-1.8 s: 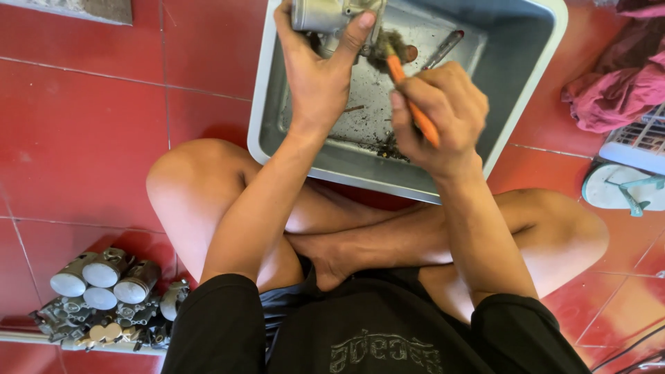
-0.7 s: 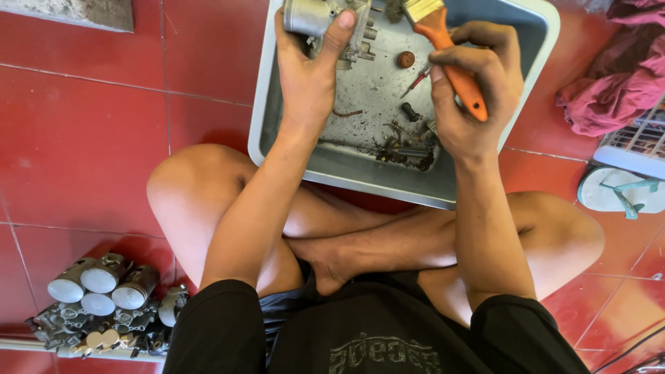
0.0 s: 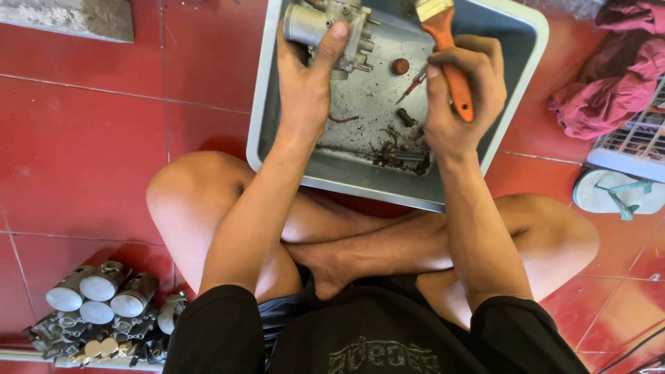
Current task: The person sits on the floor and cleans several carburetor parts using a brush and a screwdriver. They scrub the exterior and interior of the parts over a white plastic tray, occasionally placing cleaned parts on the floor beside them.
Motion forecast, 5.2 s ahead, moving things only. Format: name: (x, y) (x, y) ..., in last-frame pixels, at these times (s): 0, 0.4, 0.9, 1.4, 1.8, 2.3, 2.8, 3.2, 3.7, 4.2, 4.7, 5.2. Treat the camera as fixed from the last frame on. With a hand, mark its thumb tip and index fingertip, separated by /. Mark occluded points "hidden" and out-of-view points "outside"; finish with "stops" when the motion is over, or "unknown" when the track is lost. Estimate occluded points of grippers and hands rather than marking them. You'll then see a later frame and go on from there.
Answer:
silver carburetor body: (330, 33) (327, 32) (319, 26) (316, 24) (318, 23) (329, 30) (337, 33) (335, 34) (358, 47) (372, 55) (287, 140) (113, 332)
orange-handled paintbrush: (446, 47) (438, 43) (411, 79) (430, 68) (423, 72) (405, 90) (410, 76) (459, 106) (469, 78) (501, 38) (422, 143) (135, 338)
left hand: (341, 33)/(320, 4) (339, 34)/(318, 8) (321, 27)/(305, 1) (326, 23)/(306, 4) (318, 23)/outside (328, 31)/(325, 4) (339, 30)/(336, 10) (328, 30)/(327, 7) (394, 77)/(352, 20) (394, 74)/(377, 36) (288, 101)/(260, 64) (98, 324)/(107, 307)
right hand: (432, 70)/(437, 59) (447, 62)/(445, 54) (423, 94)/(419, 94) (458, 78)/(441, 83) (410, 100)/(412, 92) (391, 111)/(394, 105) (392, 99)/(394, 96) (484, 104)/(464, 125) (498, 86)/(470, 102) (510, 48)/(512, 41) (392, 161)/(401, 153) (152, 345)/(126, 359)

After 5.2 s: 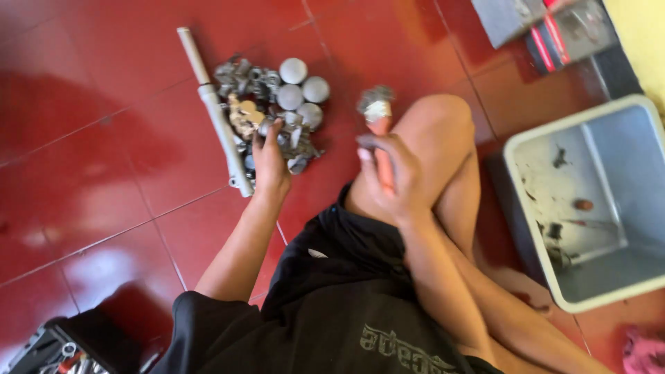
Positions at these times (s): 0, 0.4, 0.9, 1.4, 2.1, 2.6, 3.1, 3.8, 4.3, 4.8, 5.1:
silver carburetor body: (285, 133) (271, 122) (267, 122) hidden hidden hidden hidden (373, 161) stops
orange-handled paintbrush: (381, 137) (303, 129) (328, 120) (555, 102) outside (621, 196) (585, 198) (573, 213) (527, 211) stops
small metal screw with spring: (560, 158) (560, 158) (560, 158) (560, 158) (560, 158) (602, 148) outside outside outside outside outside
left hand: (280, 120)/(269, 121) (266, 120)/(247, 114) (280, 120)/(258, 106) (280, 107)/(256, 78) (553, 113)/(559, 76) (545, 132)/(573, 117) (647, 170)/(658, 165) (647, 187)/(663, 176) (653, 199)/outside (632, 204)/outside (631, 204)/(652, 186)
right hand: (364, 154)/(365, 140) (286, 144)/(288, 128) (306, 136)/(305, 126) (621, 139)/(619, 126) outside (663, 221)/(663, 223) (623, 214)/(631, 218) (589, 224)/(613, 214) (628, 209)/(658, 201) (633, 212)/(643, 222) (617, 212)/(628, 209)

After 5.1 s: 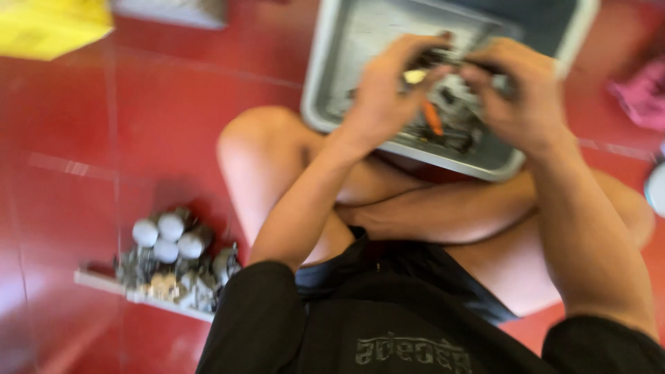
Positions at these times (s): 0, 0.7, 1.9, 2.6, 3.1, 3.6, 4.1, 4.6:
silver carburetor body: (197, 278) hidden (156, 246) (430, 81) (415, 68) (414, 70) (413, 71) (427, 83)
small metal screw with spring: (453, 60) (292, 230) (237, 258) (484, 129) (446, 122) (463, 121) (464, 123) (504, 114)
left hand: (449, 75)/(446, 40) (104, 303)/(89, 301) (115, 283)/(141, 233) (406, 64)/(428, 50) (413, 75)/(397, 33) (415, 84)/(387, 31) (376, 57)/(418, 38) (444, 99)/(428, 40)
right hand: (463, 75)/(466, 64) (298, 228)/(288, 209) (241, 265)/(246, 239) (472, 145)/(491, 125) (447, 140)/(461, 127) (461, 133)/(479, 121) (463, 138)/(480, 126) (512, 120)/(531, 103)

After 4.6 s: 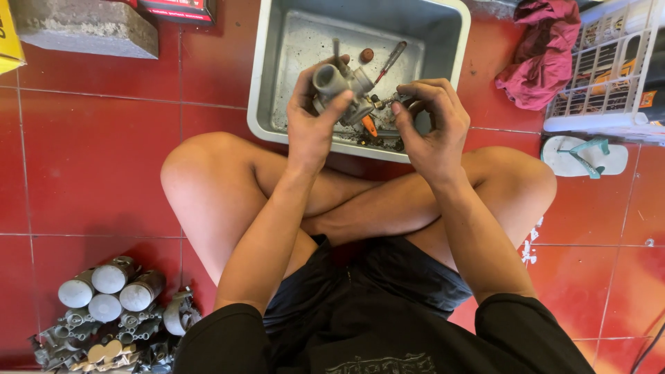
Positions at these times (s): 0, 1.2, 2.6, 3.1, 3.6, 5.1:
silver carburetor body: (341, 91) (334, 94) (320, 101) stops
small metal screw with spring: (391, 101) (375, 98) (193, 249) (121, 318) (121, 297) (95, 313)
dark grey carburetor body: hidden hidden outside (26, 367) (35, 346) outside
left hand: (354, 99)/(335, 61) (345, 107)/(336, 85) (120, 274)/(109, 266) (66, 343)/(21, 345) (65, 326)/(30, 324) outside
right hand: (398, 106)/(403, 92) (377, 107)/(381, 107) (198, 245)/(186, 240) (127, 323)/(122, 320) (124, 303)/(120, 299) (105, 317)/(92, 315)

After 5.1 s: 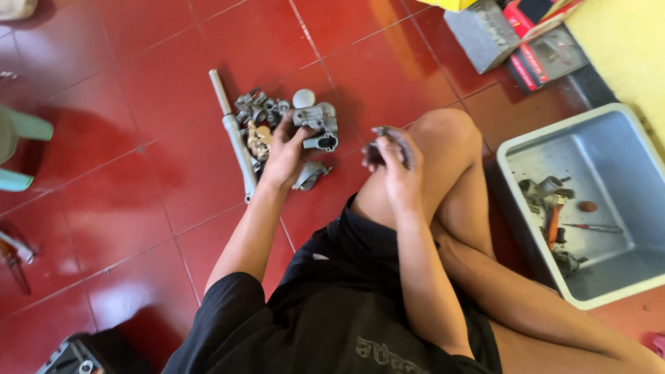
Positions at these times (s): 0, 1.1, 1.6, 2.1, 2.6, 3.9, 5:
small metal screw with spring: (380, 132) outside outside outside outside outside outside
dark grey carburetor body: (317, 125) outside outside outside outside outside outside
left hand: (316, 127)/(310, 115) (647, 207)/(653, 170) (655, 205)/(657, 177) (651, 202)/(655, 171) (654, 207)/(648, 167) (662, 167)/(653, 191) (630, 210)/(645, 172)
right hand: (382, 138)/(376, 131) outside outside outside outside outside (662, 222)/outside

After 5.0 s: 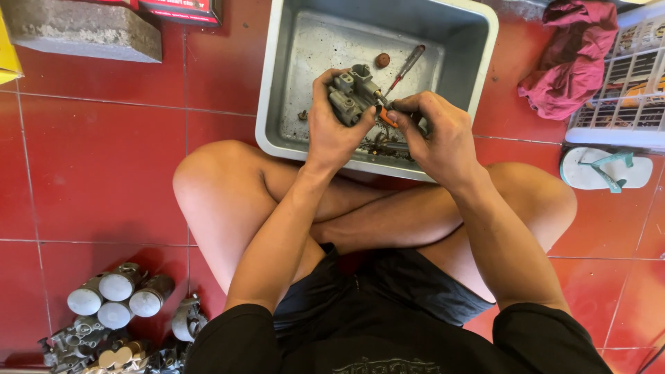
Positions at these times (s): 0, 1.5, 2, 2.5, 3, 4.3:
small metal screw with spring: (386, 105) (377, 110) (372, 103) (376, 107) (372, 106) hidden
left hand: (372, 113)/(344, 72) (358, 92)/(350, 75) (365, 93)/(340, 68) (355, 89)/(342, 68) (348, 87)/(341, 71) (360, 89)/(350, 75)
right hand: (393, 116)/(402, 112) (383, 123)/(378, 115) (379, 108)/(381, 113) (374, 114)/(380, 102) (369, 120)/(384, 98) (370, 118)/(376, 110)

